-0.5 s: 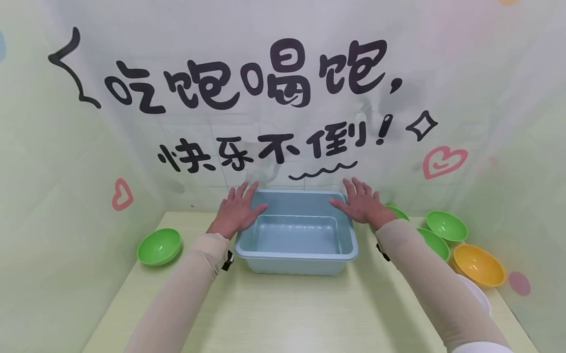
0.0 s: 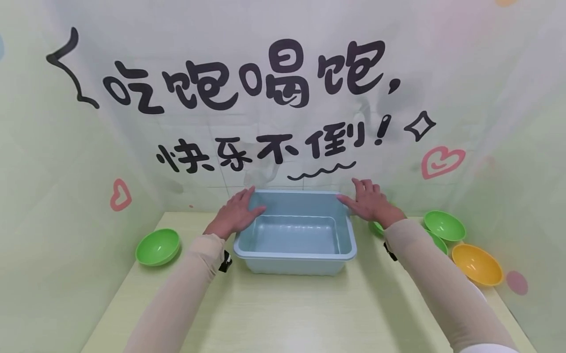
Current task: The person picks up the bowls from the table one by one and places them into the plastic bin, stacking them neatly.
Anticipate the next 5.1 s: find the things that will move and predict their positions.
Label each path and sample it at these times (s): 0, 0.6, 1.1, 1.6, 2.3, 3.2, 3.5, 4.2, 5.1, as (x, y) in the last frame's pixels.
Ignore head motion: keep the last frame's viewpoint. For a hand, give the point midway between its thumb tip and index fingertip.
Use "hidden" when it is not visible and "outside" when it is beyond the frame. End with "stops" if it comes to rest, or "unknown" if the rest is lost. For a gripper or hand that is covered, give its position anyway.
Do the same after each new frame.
green plastic bowl: (383, 226) (383, 226) (383, 226) (383, 226) (383, 226) (378, 220) (376, 222) (374, 222) (371, 197)
right hand: (338, 186) (357, 189) (366, 204) (372, 218) (374, 219) (369, 223) (367, 224) (365, 220) (363, 196)

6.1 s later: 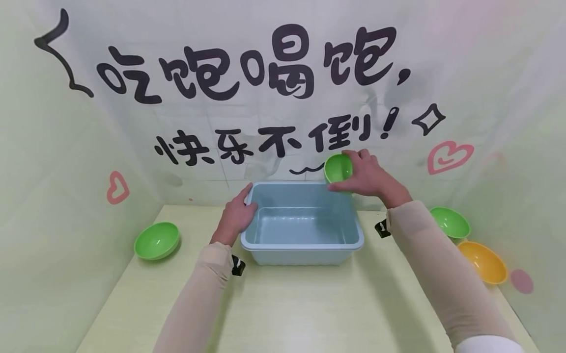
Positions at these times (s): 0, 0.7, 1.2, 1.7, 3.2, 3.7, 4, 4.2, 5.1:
green plastic bowl: (341, 171) (309, 178) (297, 188) (292, 193) (293, 213) (299, 220) (302, 223) stops
right hand: (329, 170) (295, 180) (283, 190) (279, 195) (281, 216) (286, 221) (290, 224) (291, 224) (295, 224)

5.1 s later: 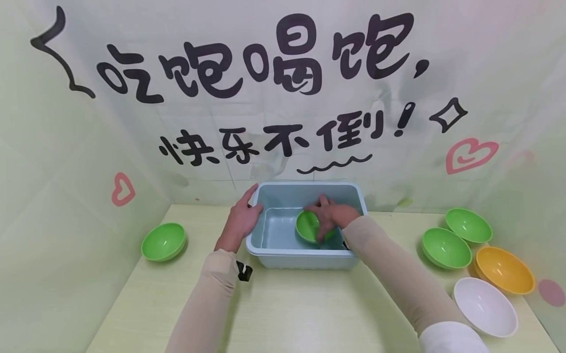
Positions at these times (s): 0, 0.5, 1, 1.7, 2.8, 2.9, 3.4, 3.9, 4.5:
right hand: (303, 226) (302, 221) (295, 210) (299, 190) (344, 176) (348, 176) (366, 177) (387, 185) (410, 206)

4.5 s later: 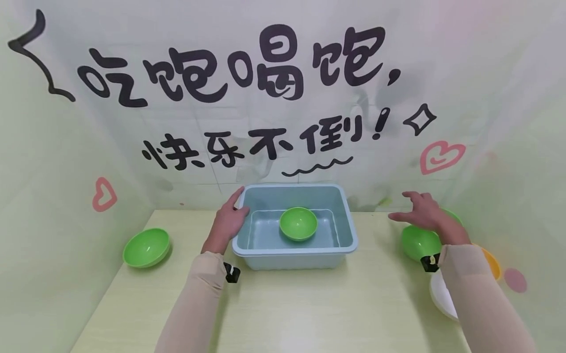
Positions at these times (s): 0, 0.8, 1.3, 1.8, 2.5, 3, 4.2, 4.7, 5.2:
green plastic bowl: (422, 243) (422, 243) (421, 243) (415, 244) (414, 243) (413, 244) (411, 227) (405, 207) (398, 197)
right hand: (389, 205) (400, 231) (404, 237) (404, 238) (402, 238) (401, 238) (400, 224) (395, 203) (385, 192)

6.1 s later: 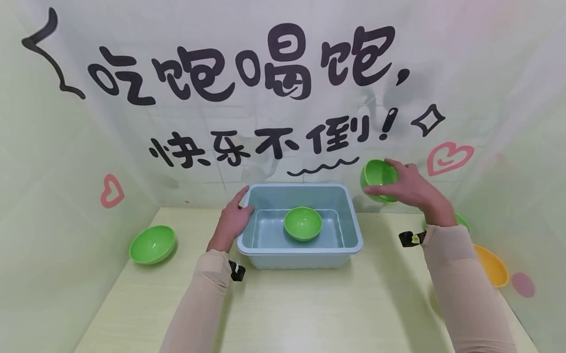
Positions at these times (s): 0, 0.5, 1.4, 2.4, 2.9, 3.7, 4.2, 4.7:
green plastic bowl: (381, 180) (361, 174) (329, 181) (307, 191) (302, 198) (297, 211) (299, 215) (301, 217)
right hand: (367, 173) (346, 168) (315, 179) (295, 191) (290, 200) (285, 212) (287, 216) (289, 219)

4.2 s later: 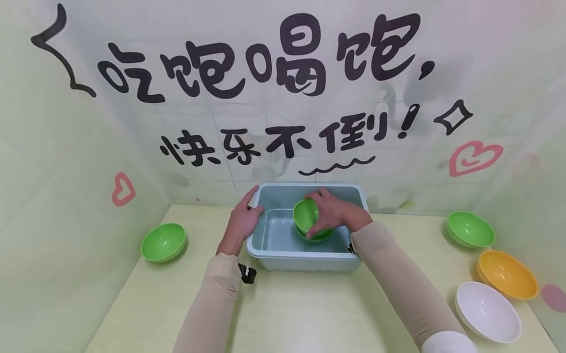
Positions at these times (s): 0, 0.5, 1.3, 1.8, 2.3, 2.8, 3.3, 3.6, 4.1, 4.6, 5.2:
right hand: (298, 216) (300, 219) (304, 223) (307, 221) (303, 216) (299, 193) (310, 174) (322, 171) (355, 173) (392, 188) (428, 217)

